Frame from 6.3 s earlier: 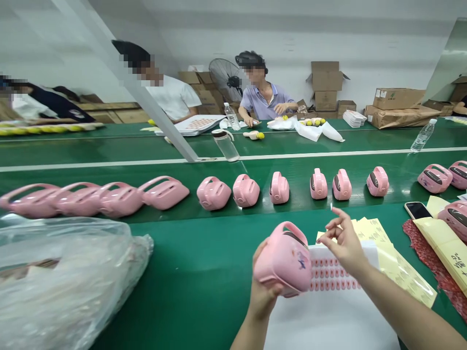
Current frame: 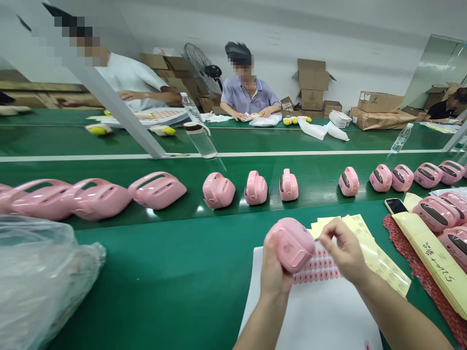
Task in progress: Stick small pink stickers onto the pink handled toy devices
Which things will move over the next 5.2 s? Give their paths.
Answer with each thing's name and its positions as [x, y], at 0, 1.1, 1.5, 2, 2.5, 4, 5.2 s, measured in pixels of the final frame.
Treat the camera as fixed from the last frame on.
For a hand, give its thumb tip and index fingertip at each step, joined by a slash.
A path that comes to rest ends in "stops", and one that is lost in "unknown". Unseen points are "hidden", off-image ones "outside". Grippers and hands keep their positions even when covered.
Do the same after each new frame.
pink handled toy device: [292, 244] [254, 254] [267, 251] [264, 252] [266, 253] [253, 257] [305, 271]
left hand: [274, 229]/[279, 224] [219, 264]/[241, 238] [239, 256]/[268, 231] [237, 259]/[269, 232] [235, 259]/[266, 229] [222, 266]/[243, 238] [295, 302]/[285, 252]
right hand: [321, 233]/[321, 238] [292, 237]/[304, 224] [285, 238]/[300, 225] [292, 247]/[283, 238] [285, 241]/[293, 227] [305, 248]/[291, 230] [310, 255]/[306, 221]

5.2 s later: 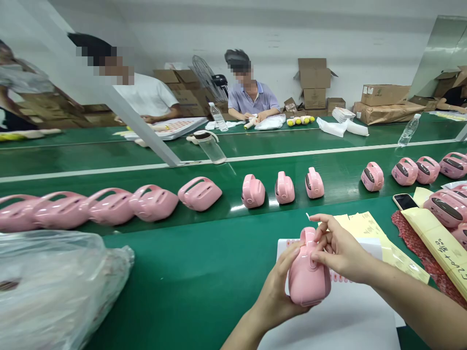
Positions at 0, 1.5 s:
left hand: [300, 301]/[289, 252] [317, 306]/[308, 263]

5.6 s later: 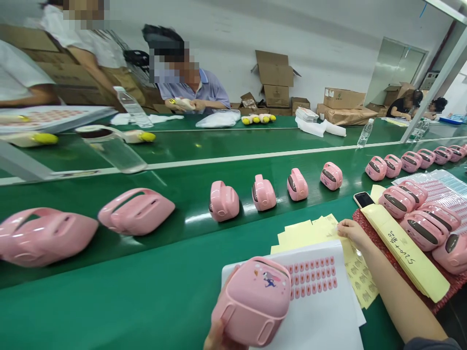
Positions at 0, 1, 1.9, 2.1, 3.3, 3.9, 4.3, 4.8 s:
pink handled toy device: [253, 300] [265, 273] [136, 330] [167, 311] [198, 303] [122, 349] [229, 325] [236, 328]
left hand: [211, 307]/[227, 277] [255, 260]/[252, 244] outside/[144, 296] [128, 329]/[177, 278] [176, 313]/[216, 263] outside/[128, 313] [247, 348]/[211, 297] [257, 348]/[229, 294]
right hand: [334, 225]/[340, 229] [278, 265]/[283, 269] [256, 275]/[243, 266] [243, 268]/[257, 241] [230, 269]/[255, 226] [257, 275]/[238, 262] [246, 276]/[256, 232] [252, 305]/[244, 251]

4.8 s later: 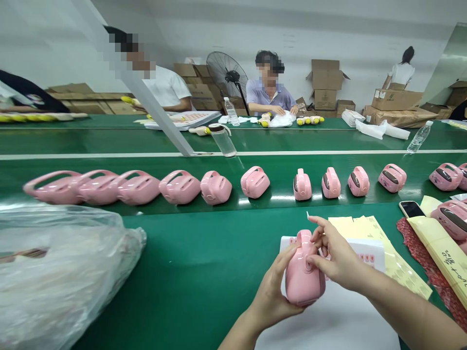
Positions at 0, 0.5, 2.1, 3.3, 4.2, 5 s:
pink handled toy device: [304, 271] [306, 272] [443, 149] [447, 177] stops
pink handled toy device: [358, 182] [358, 182] [358, 182] [392, 189] [316, 274] [310, 260]
right hand: [310, 262]/[306, 221] [309, 260]/[306, 223] [448, 162]/outside [385, 183]/[387, 178] [372, 243]/[368, 226] [357, 237]/[352, 223]

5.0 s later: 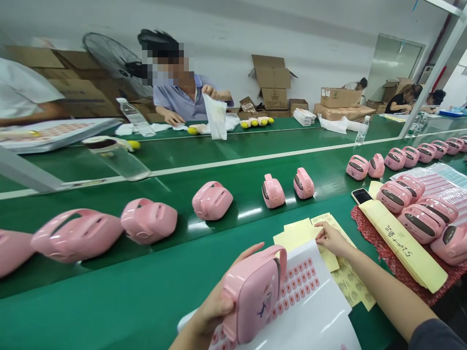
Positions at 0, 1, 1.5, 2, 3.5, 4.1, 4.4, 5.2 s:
pink handled toy device: [255, 292] [148, 344] [247, 296] hidden [273, 278] [265, 282] [193, 330] outside
white sheet of pink stickers: [299, 306] [299, 306] [299, 306] [299, 306] [299, 306] [299, 306] [291, 324] [270, 340]
left hand: [232, 296]/[259, 246] outside/[145, 304] [195, 307]/[215, 284] unknown
right hand: [319, 239]/[312, 226] [331, 219]/[324, 218] [342, 228]/[346, 234] [340, 233]/[341, 236] [278, 269]/[284, 273] [274, 298]/[280, 245] [290, 254]/[282, 233] [216, 299]/[217, 267]

